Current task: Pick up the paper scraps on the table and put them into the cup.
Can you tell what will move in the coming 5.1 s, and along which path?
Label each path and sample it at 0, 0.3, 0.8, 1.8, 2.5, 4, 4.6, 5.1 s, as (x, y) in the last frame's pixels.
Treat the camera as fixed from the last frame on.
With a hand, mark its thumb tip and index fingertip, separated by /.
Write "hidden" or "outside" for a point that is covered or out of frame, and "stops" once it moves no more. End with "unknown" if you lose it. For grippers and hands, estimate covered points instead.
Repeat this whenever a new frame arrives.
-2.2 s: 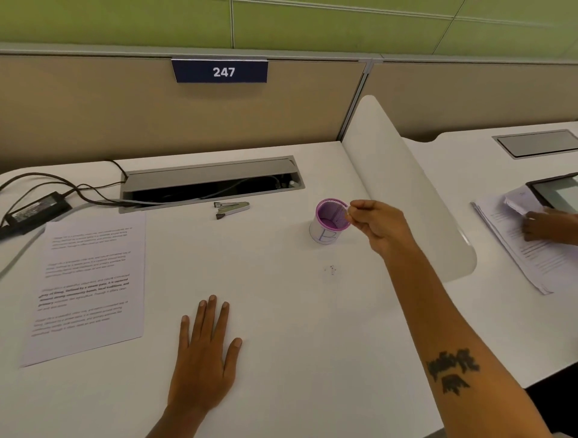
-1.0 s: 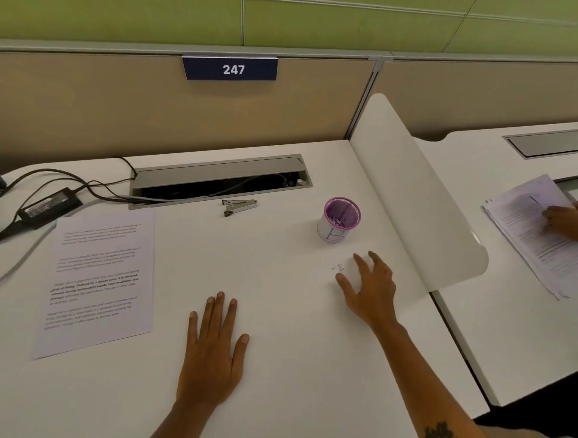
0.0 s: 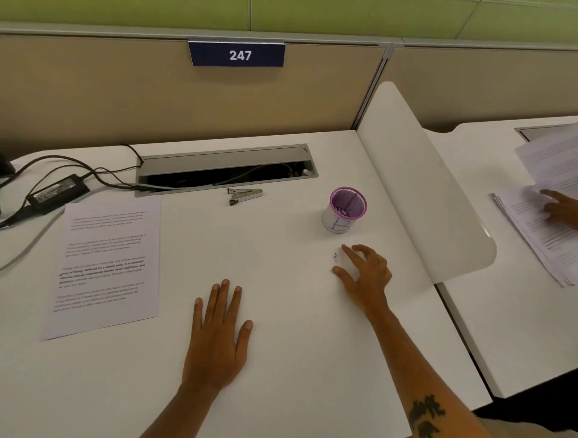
right hand: (336, 268)/(344, 250) (332, 259)/(335, 252) (336, 255)/(337, 257) (355, 198)/(357, 197) (363, 199)/(356, 196) (327, 257)/(334, 255) (330, 255)/(331, 259) (334, 255)/(336, 263)

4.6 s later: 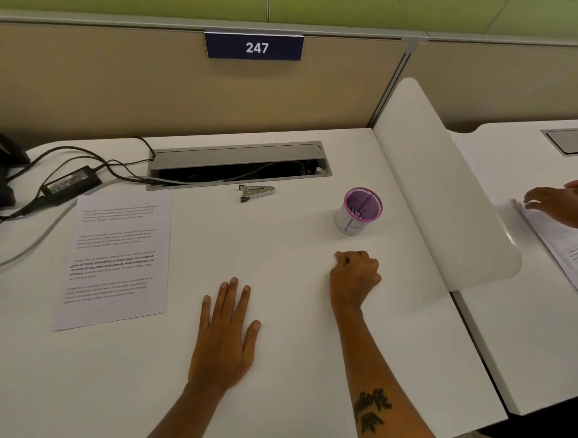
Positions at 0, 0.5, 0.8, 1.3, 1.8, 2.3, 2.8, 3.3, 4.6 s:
right hand: (342, 257)/(342, 261) (346, 258)/(348, 266) (367, 239)/(365, 253) (370, 199)/(373, 199) (377, 208)/(378, 207) (345, 262)/(347, 262) (347, 263)/(344, 265) (350, 270)/(345, 267) (345, 263)/(345, 262)

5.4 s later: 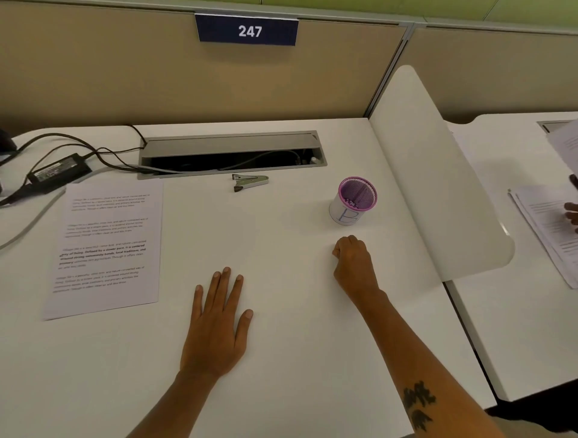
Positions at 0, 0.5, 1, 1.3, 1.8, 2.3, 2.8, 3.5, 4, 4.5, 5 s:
right hand: (349, 265)/(339, 259) (373, 211)/(368, 211) (372, 193)/(363, 191) (366, 195)/(369, 194) (354, 215)/(354, 212) (334, 248)/(335, 248) (341, 258)/(335, 254) (356, 219)/(352, 223) (339, 251)/(336, 252) (346, 263)/(338, 256) (373, 195)/(369, 196)

